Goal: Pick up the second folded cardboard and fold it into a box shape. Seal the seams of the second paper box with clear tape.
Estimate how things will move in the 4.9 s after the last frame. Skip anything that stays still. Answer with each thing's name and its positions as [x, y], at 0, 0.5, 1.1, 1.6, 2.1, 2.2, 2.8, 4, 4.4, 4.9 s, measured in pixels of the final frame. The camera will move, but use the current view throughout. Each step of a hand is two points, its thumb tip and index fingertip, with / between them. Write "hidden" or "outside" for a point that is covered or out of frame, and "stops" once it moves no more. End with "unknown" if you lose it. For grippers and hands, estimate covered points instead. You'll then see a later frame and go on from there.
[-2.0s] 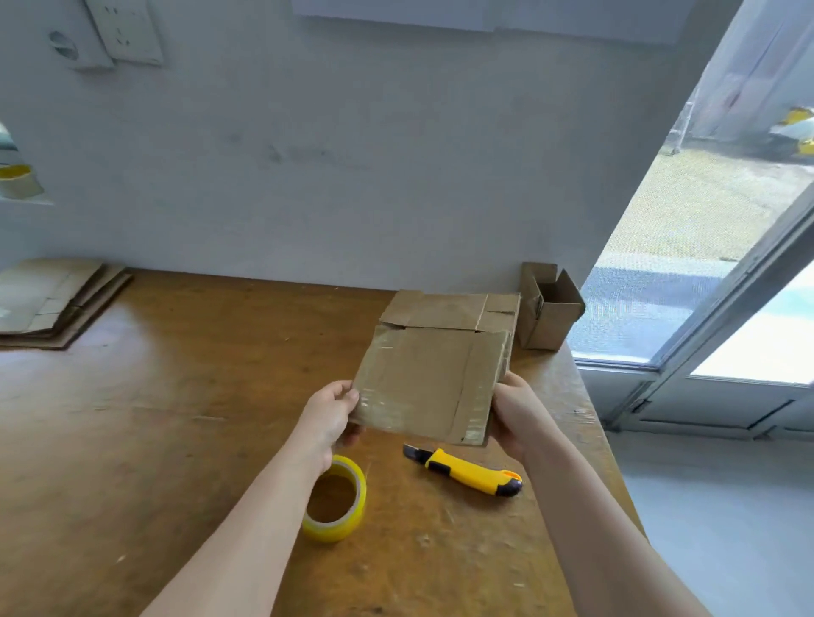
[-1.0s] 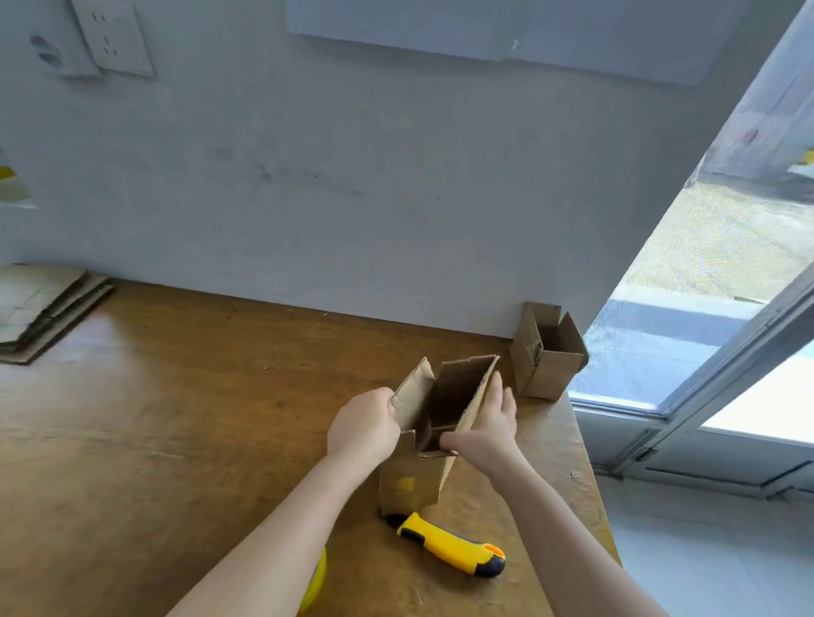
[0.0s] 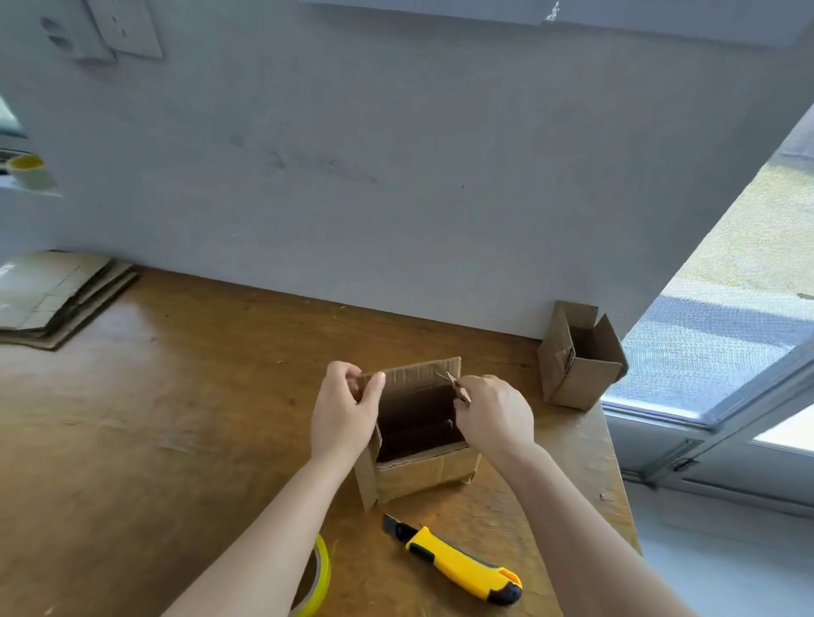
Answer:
small brown cardboard box: [417, 435] [406, 436] [425, 443] [433, 446] [434, 452] [433, 452] [425, 454] [439, 465] [435, 459] [435, 459]
yellow roll of clear tape: [308, 576] [308, 576] [308, 576] [308, 576] [308, 576] [308, 576] [308, 576] [432, 411] [437, 408] [444, 407]
left hand: [376, 370]/[360, 367] [387, 414]/[386, 407] [401, 436]/[404, 428] [422, 459]/[411, 431] [411, 437]/[402, 397] [410, 438]/[404, 409] [373, 512]/[332, 512] [388, 398]/[394, 409] [387, 403]/[386, 423] [373, 410]/[374, 429]
right hand: [458, 393]/[459, 387] [446, 411]/[438, 386] [462, 433]/[459, 405] [459, 400]/[466, 415] [453, 445]/[479, 378] [452, 441]/[454, 391] [443, 435]/[425, 426] [453, 418]/[442, 405] [461, 418]/[460, 398] [464, 411]/[469, 399]

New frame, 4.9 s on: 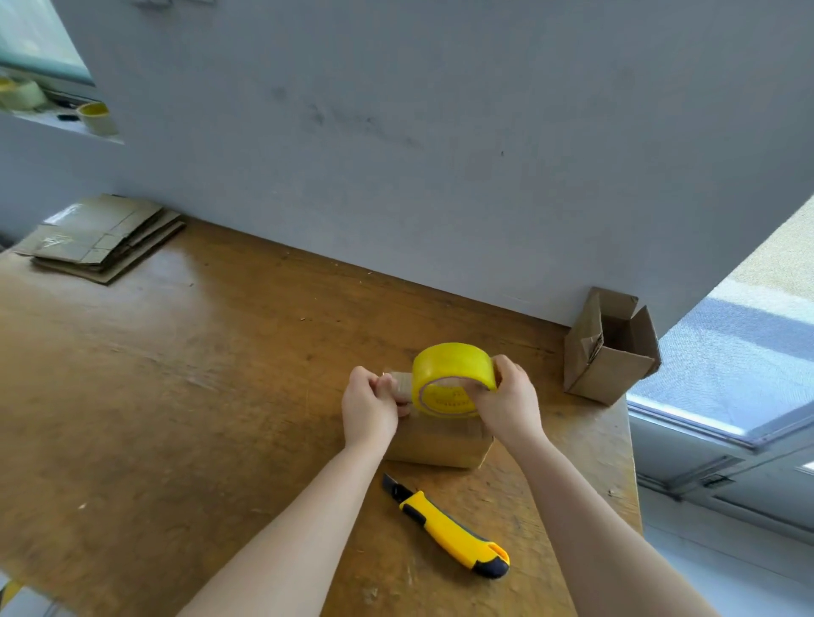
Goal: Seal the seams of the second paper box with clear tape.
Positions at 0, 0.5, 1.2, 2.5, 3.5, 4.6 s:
yellow roll of clear tape: [453, 378] [451, 378] [451, 382] [443, 378] [538, 398] [528, 438]
left hand: [382, 371]/[381, 389] [362, 380]/[366, 398] [380, 394]/[378, 410] [391, 383]/[411, 378] [388, 378]/[383, 369] [411, 375]/[388, 360]
right hand: [472, 384]/[479, 373] [485, 385]/[476, 363] [483, 390]/[476, 370] [432, 388]/[449, 372] [495, 357]/[524, 377] [499, 392]/[521, 396]

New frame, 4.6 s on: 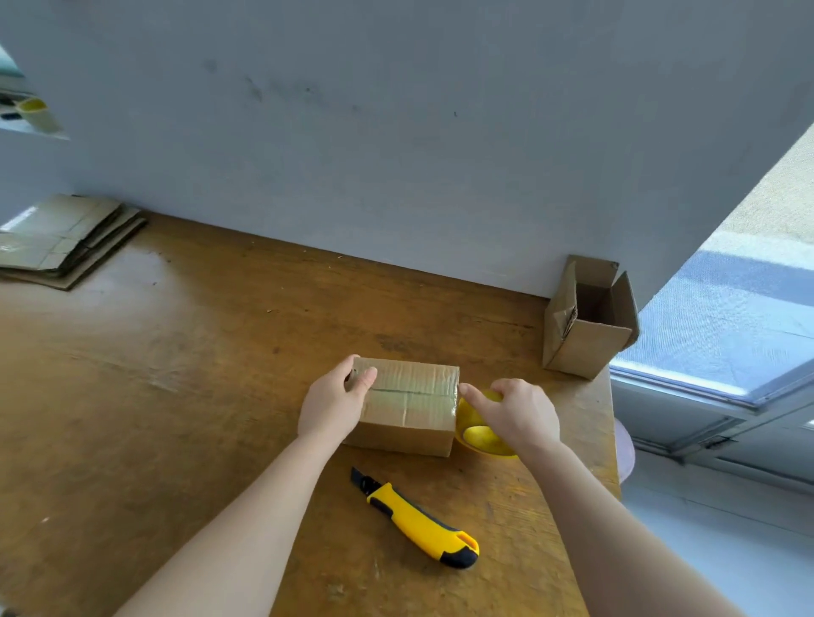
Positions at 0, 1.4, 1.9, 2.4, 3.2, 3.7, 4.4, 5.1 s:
small brown cardboard box: [403, 405] [294, 357] [295, 357] [293, 355] [293, 355] [293, 355] [293, 355] [287, 351]
yellow roll of clear tape: [487, 426] [337, 465] [323, 447] [323, 454] [290, 457] [279, 469] [259, 469] [260, 465]
yellow and black utility knife: [418, 523] [418, 523] [418, 523] [418, 523] [382, 423] [367, 414] [373, 436] [341, 481]
left hand: [371, 364]/[350, 350] [310, 376]/[301, 328] [314, 387]/[301, 324] [298, 406]/[302, 416] [280, 415]/[287, 412] [272, 419]/[280, 422] [261, 417]/[265, 421] [260, 406]/[262, 398]
right hand: [463, 376]/[492, 377] [316, 410]/[341, 424] [301, 417]/[323, 414] [296, 437]/[314, 433] [349, 425]/[363, 436] [290, 403]/[331, 407] [323, 436]/[362, 437] [254, 397]/[258, 347]

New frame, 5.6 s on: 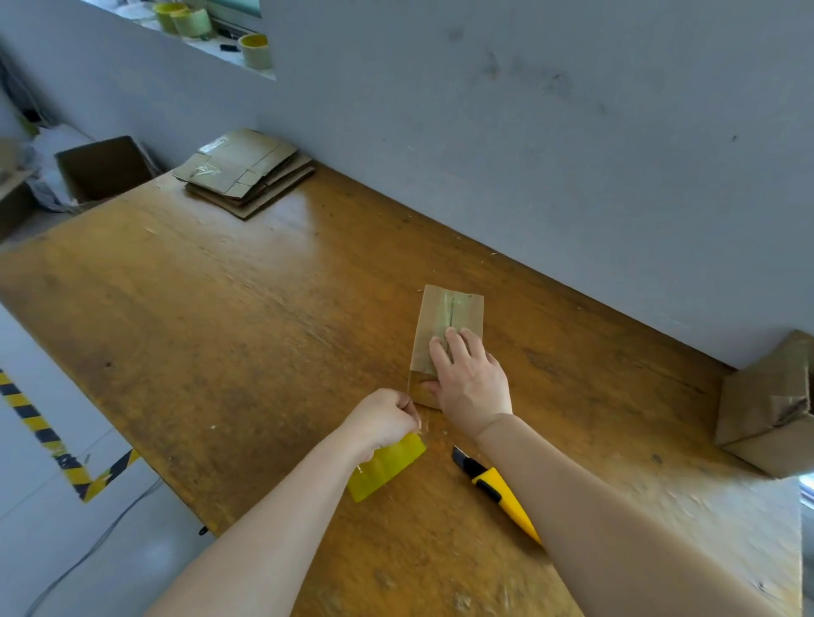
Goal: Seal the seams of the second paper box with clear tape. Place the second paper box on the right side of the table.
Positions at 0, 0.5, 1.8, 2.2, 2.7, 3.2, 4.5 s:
small brown cardboard box: [446, 342] [443, 344] [438, 352] [435, 341] [433, 340] [412, 333] [657, 357]
yellow roll of clear tape: [387, 466] [376, 452] [382, 471] stops
left hand: [414, 421]/[420, 424] [421, 439]/[437, 421] [431, 395]/[431, 331] [436, 383]/[421, 318] [409, 347]/[396, 353] [442, 350]/[399, 324] [650, 349]/[633, 351]
right hand: [427, 390]/[439, 348] [432, 390]/[430, 340] [448, 396]/[460, 334] [486, 384]/[495, 360] [480, 348]/[487, 345] [455, 352]/[440, 343] [722, 376]/[710, 382]

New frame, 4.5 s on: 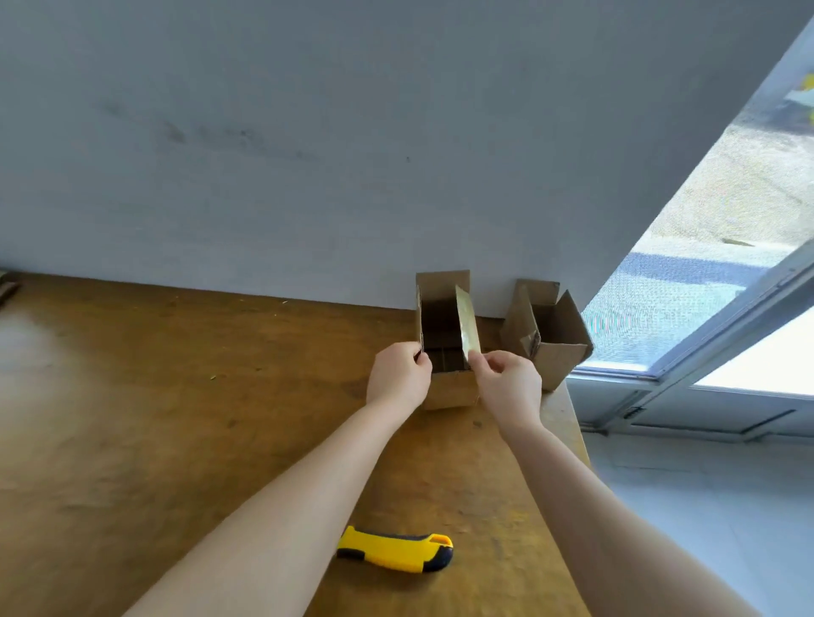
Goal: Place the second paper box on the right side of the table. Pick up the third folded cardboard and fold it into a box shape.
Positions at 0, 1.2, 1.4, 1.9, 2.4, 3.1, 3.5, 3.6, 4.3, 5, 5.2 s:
small brown cardboard box: [446, 341] [472, 319] [480, 329] stops
left hand: [423, 350]/[416, 354] [381, 376]/[370, 353] [287, 399]/[278, 378] outside outside outside outside outside outside outside outside
right hand: [476, 349]/[474, 355] [468, 373]/[468, 341] [399, 393]/[401, 357] outside outside outside outside outside outside outside outside

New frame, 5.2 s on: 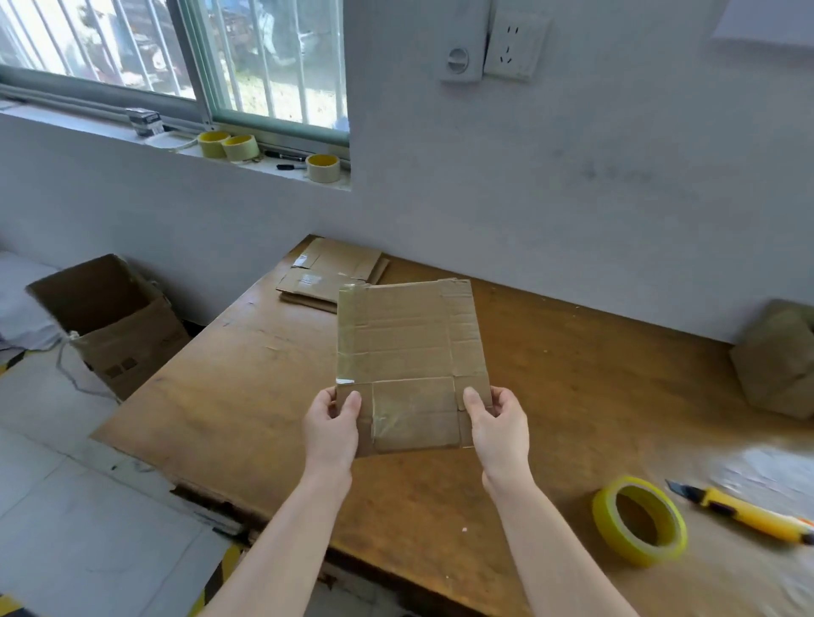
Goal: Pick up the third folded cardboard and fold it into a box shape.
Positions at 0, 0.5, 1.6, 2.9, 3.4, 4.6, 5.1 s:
brown cardboard box with old tape strips: [411, 365] [521, 435] [730, 380] [684, 411] [679, 407] [675, 410] [669, 416]
left hand: [353, 395]/[359, 391] [458, 462]/[433, 441] [780, 396]/[741, 382] [706, 363]/[664, 370] [716, 403]/[658, 370] [680, 380]/[658, 386] [659, 387]/[651, 373]
right hand: [471, 387]/[476, 387] [607, 481]/[618, 480] [778, 378]/[744, 390] [736, 393]/[713, 371] [726, 403]/[704, 349] [728, 383]/[726, 397] [725, 387]/[712, 368]

